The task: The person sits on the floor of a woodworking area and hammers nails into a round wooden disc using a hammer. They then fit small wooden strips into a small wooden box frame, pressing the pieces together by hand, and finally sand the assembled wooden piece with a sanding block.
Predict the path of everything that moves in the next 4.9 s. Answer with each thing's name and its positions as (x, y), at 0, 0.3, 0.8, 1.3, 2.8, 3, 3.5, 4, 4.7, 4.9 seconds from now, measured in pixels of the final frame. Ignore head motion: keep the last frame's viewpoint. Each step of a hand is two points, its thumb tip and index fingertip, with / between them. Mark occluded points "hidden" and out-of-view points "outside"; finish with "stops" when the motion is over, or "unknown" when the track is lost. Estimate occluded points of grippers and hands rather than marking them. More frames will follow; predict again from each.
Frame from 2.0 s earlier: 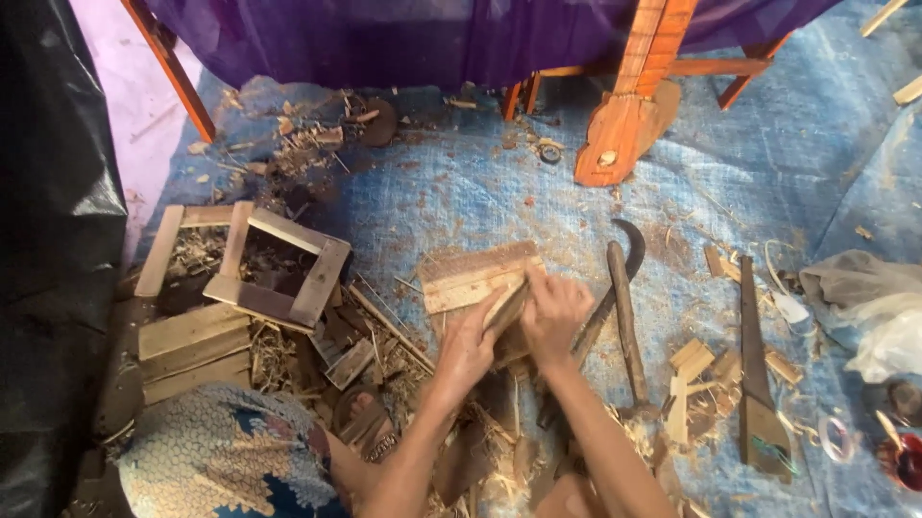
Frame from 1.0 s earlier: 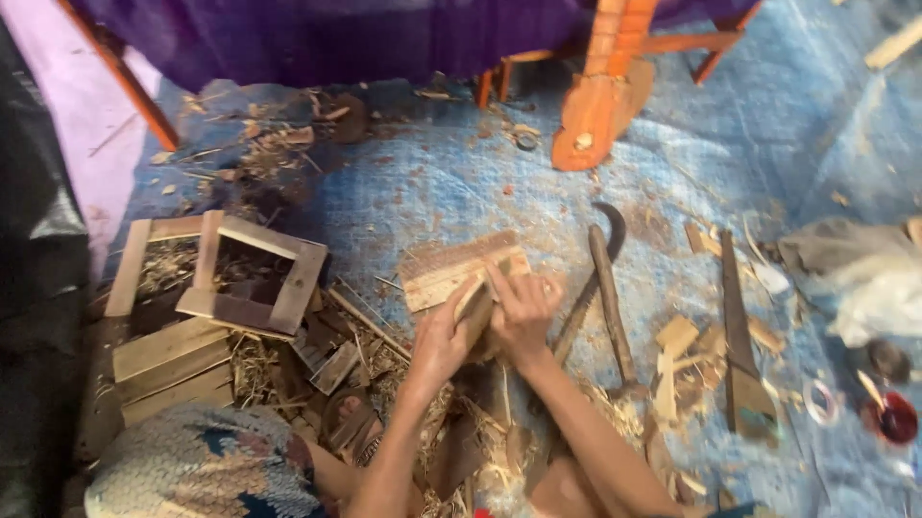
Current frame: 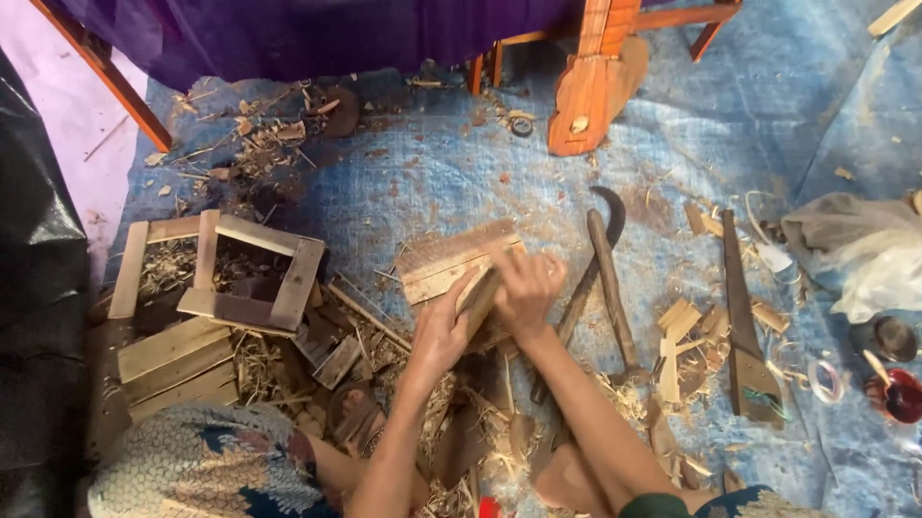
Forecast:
round wooden disc: (477, 298) (453, 308) (445, 303) (462, 298) (494, 304) stops
small brown sandpaper piece: hidden (554, 274) (575, 278) (562, 272) (535, 269) hidden hidden hidden hidden hidden
left hand: (460, 318)/(469, 270) (445, 309)/(444, 270) (404, 293)/(390, 259) (415, 294)/(395, 257) (480, 312)/(479, 278) (485, 307)/(482, 277) (482, 309)/(485, 279) (484, 314)/(480, 283) (474, 315)/(474, 284) (470, 313)/(475, 284)
right hand: (519, 273)/(494, 242) (552, 280)/(557, 285) (572, 278)/(573, 270) (560, 269)/(562, 264) (535, 266)/(528, 250) (525, 278)/(509, 257) (531, 275)/(516, 252) (531, 286)/(504, 259) (512, 299)/(496, 266) (527, 272)/(503, 243)

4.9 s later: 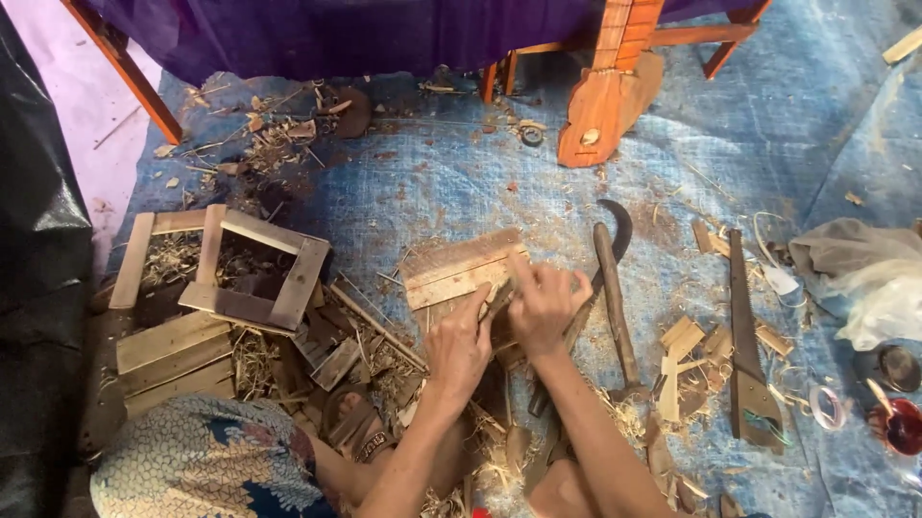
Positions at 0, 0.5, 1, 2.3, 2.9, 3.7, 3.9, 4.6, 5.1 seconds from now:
right hand: (538, 277)/(515, 247) (533, 290)/(510, 257) (537, 277)/(522, 244) (514, 291)/(503, 259) (528, 285)/(508, 250) (534, 275)/(519, 238) (518, 293)/(495, 254) (525, 283)/(517, 251) (540, 269)/(528, 244)

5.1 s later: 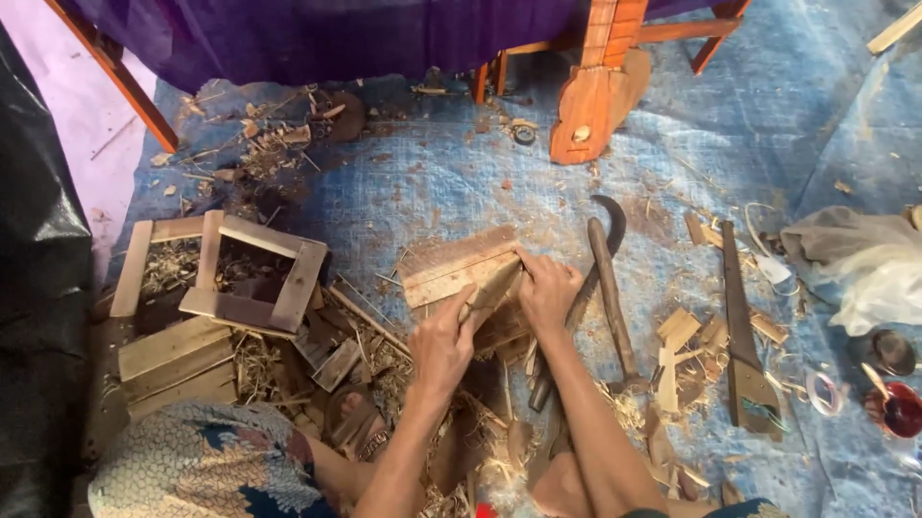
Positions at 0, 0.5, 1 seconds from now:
left hand: (470, 315)/(476, 289) (461, 310)/(459, 283) (454, 306)/(447, 283)
right hand: (532, 271)/(519, 246) (610, 326)/(627, 324) (588, 339)/(608, 338)

